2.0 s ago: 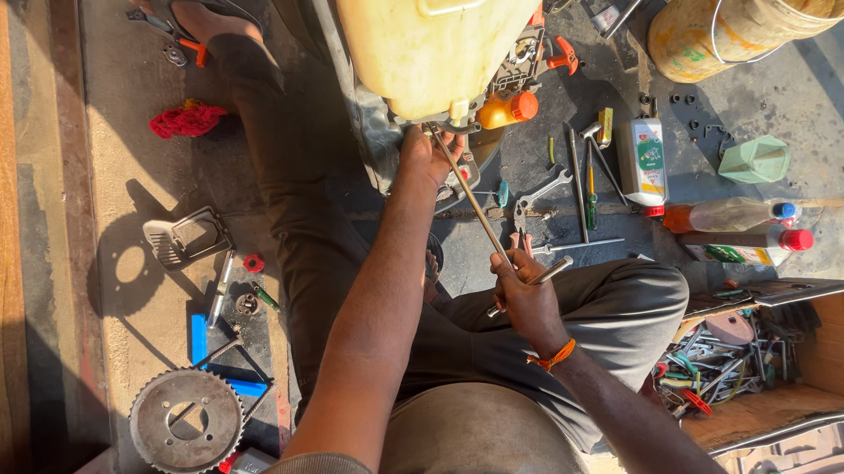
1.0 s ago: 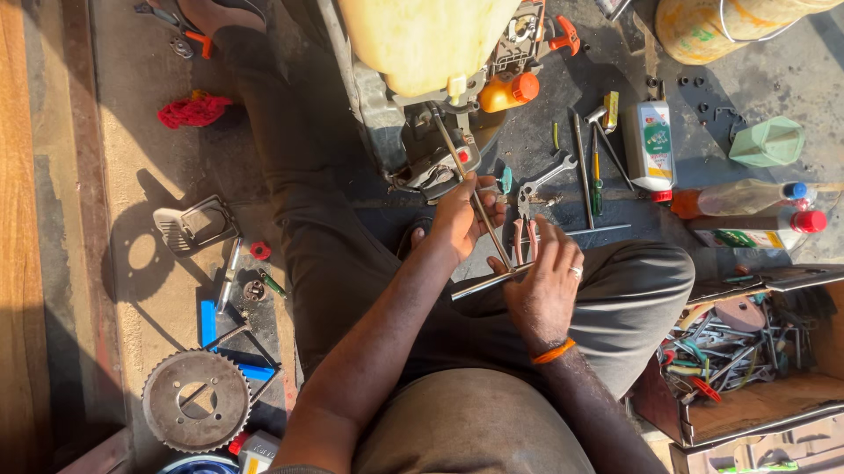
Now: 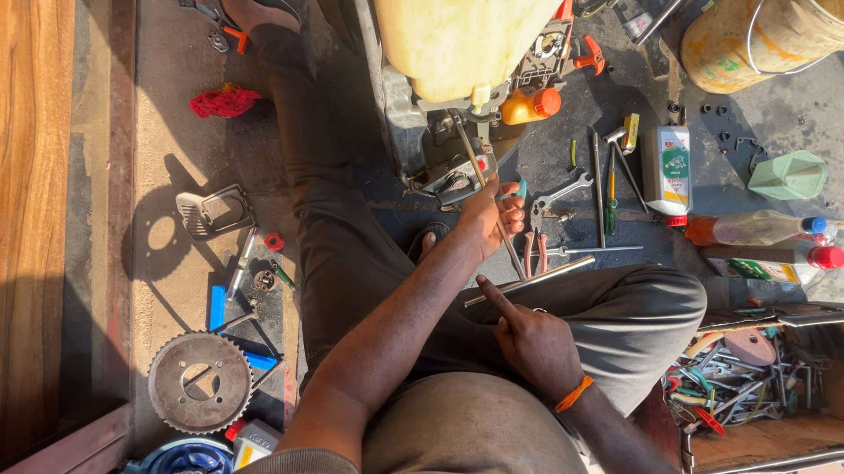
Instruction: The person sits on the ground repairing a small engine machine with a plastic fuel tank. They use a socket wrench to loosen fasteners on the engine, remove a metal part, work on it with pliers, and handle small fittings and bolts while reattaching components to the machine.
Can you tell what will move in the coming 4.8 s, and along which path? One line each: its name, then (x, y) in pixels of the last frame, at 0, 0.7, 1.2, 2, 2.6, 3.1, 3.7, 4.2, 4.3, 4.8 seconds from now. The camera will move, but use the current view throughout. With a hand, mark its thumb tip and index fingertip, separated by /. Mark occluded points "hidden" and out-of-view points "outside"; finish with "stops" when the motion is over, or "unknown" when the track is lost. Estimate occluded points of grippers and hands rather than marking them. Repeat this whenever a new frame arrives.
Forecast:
left hand: (489, 175)/(515, 188) (475, 164)/(512, 183) (478, 172)/(512, 189) (486, 169)/(524, 188) (486, 166)/(524, 184) (483, 165)/(527, 183) (479, 166)/(524, 183) (477, 170)/(526, 190) (477, 165)/(526, 185) (474, 175)/(527, 191)
right hand: (502, 325)/(485, 276) (529, 279)/(503, 267) (529, 277)/(580, 238) (548, 283)/(598, 248) (557, 285)/(612, 234) (544, 277)/(582, 234) (549, 280)/(591, 236) (537, 283)/(565, 237) (550, 285)/(558, 243) (544, 281)/(569, 236)

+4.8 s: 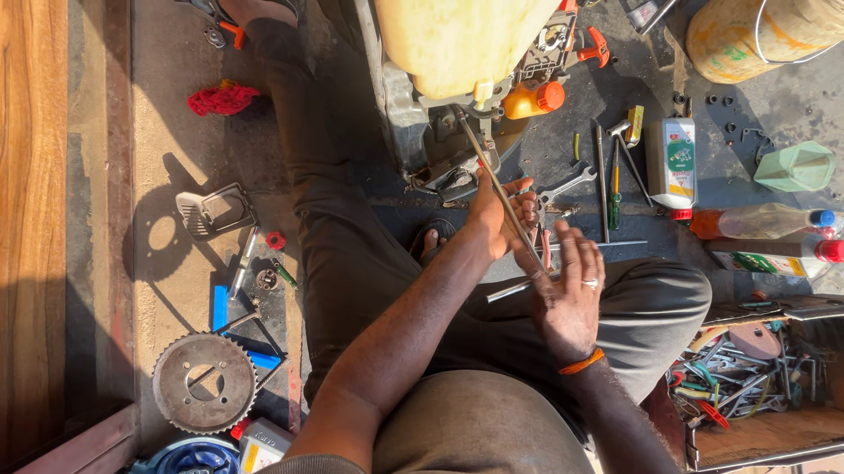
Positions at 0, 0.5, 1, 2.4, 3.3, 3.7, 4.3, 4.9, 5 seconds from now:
T-handle socket wrench: (508, 208) (508, 209) (511, 208) (513, 207) (501, 202) (506, 197) (518, 239) (550, 255) (546, 252)
left hand: (477, 170)/(530, 186) (475, 171)/(529, 185) (480, 167)/(533, 184) (501, 160)/(531, 177) (435, 120)/(461, 108) (442, 109)/(467, 101) (452, 142)/(469, 149) (268, 201)/(267, 198) (267, 225)/(261, 229)
right hand: (548, 278)/(574, 232) (541, 283)/(567, 240) (589, 266)/(563, 274) (507, 332)/(500, 281) (520, 249)/(518, 237) (528, 246)/(526, 231) (555, 294)/(550, 289) (616, 288)/(578, 296) (604, 277)/(577, 293)

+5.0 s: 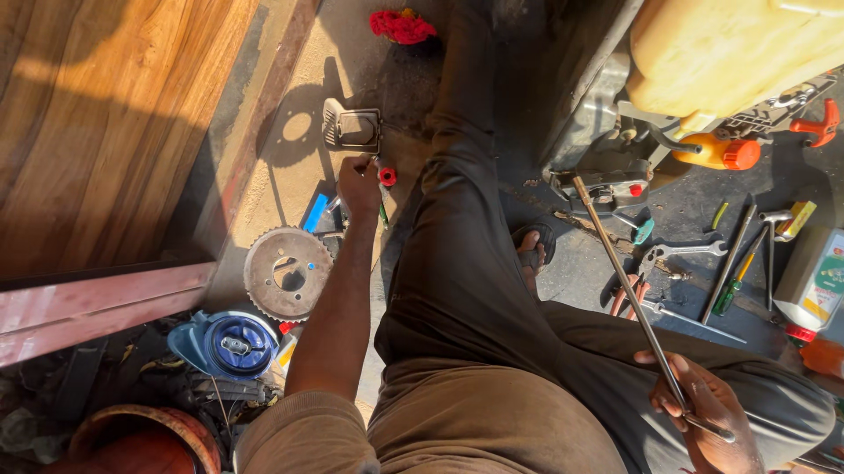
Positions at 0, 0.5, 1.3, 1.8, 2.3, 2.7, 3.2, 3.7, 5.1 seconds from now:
slotted metal engine cover: (351, 128) (351, 128) (351, 128) (351, 128) (351, 128) (351, 128) (351, 128) (352, 128) (401, 98)
left hand: (377, 160)/(369, 160) (361, 174)/(358, 174) (372, 192)/(367, 191) (408, 158)/(402, 163) (383, 189)/(370, 179) (365, 153)/(351, 148) (378, 199)/(374, 195) (365, 143)/(343, 136) (370, 112)/(363, 114)
right hand: (691, 362)/(647, 362) (689, 358)/(637, 367) (753, 371)/(648, 349) (734, 404)/(647, 340) (709, 399)/(655, 357) (708, 389)/(654, 353) (705, 383)/(653, 351) (706, 381)/(656, 354) (697, 386)/(645, 359)

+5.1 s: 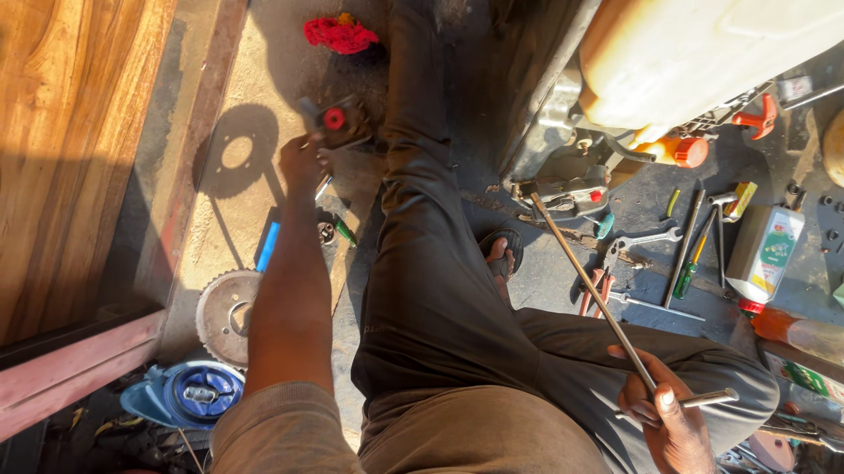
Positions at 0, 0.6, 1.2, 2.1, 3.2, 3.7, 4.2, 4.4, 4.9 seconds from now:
T-handle socket wrench: (601, 308) (605, 305) (597, 300) (625, 303) (545, 249) (543, 238) (551, 238) (551, 238) (554, 232)
left hand: (319, 125)/(311, 127) (299, 196)/(296, 193) (330, 213)/(323, 205) (407, 165)/(379, 174) (539, 203)/(548, 193) (541, 195)/(549, 180) (547, 197)/(552, 181) (543, 239)/(552, 245) (537, 266)/(551, 289)
right hand: (669, 381)/(618, 352) (673, 371)/(623, 347) (664, 363)/(617, 338) (693, 384)/(637, 360) (537, 313)/(527, 305) (535, 300)/(524, 297) (554, 293)/(528, 286) (544, 292)/(527, 282) (555, 286)/(533, 278)

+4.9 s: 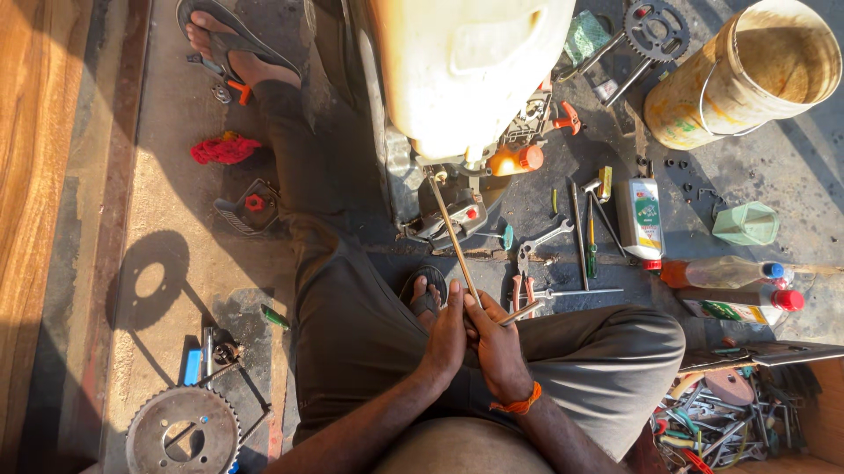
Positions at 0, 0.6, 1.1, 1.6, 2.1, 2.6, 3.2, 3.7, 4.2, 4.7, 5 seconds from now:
T-handle socket wrench: (459, 253) (468, 258) (455, 258) (457, 249) (468, 225) (482, 208) (460, 254) (457, 255) stops
left hand: (456, 287)/(482, 305) (462, 284)/(494, 322) (460, 256)/(490, 265) (468, 247)/(495, 265) (487, 214)/(502, 237) (487, 191)/(480, 207) (463, 226)/(478, 248) (463, 227)/(480, 249) (460, 227)/(474, 245) stops
right hand: (472, 299)/(453, 299) (482, 300)/(476, 303) (455, 327)/(493, 285) (507, 329)/(520, 306) (445, 321)/(459, 268) (501, 249)/(515, 225) (474, 338)/(513, 291) (473, 346)/(517, 292) (453, 375)/(449, 324) stops

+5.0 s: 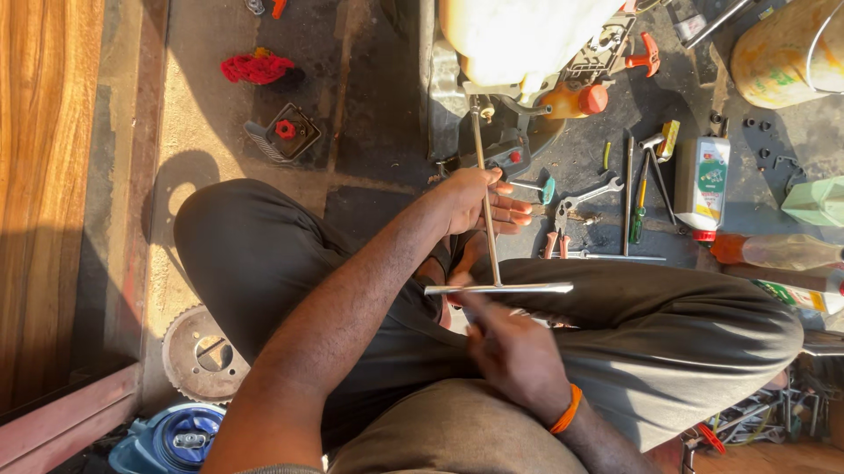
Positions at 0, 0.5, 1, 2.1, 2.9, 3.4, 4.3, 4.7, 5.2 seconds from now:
T-handle socket wrench: (487, 205) (480, 208) (470, 215) (469, 222) (483, 238) (498, 275) (500, 333) (503, 265) (498, 233)
metal pump fitting with hose: (512, 111) (512, 111) (512, 111) (507, 113) (556, 135) (639, 156) (671, 169) (696, 165) (715, 146)
left hand: (496, 170)/(511, 190) (491, 163)/(503, 183) (471, 154)/(488, 173) (475, 153)/(488, 175) (510, 189)/(510, 212) (582, 158)/(583, 103) (632, 170)/(632, 141) (665, 184)/(653, 157) (480, 9)/(501, 8)
right hand: (473, 329)/(474, 275) (477, 351)/(468, 309) (622, 214)/(590, 216) (486, 97)/(478, 95) (550, 142)/(534, 124) (614, 169)/(596, 137) (635, 189)/(606, 146) (667, 181)/(638, 158) (705, 171)/(707, 144)

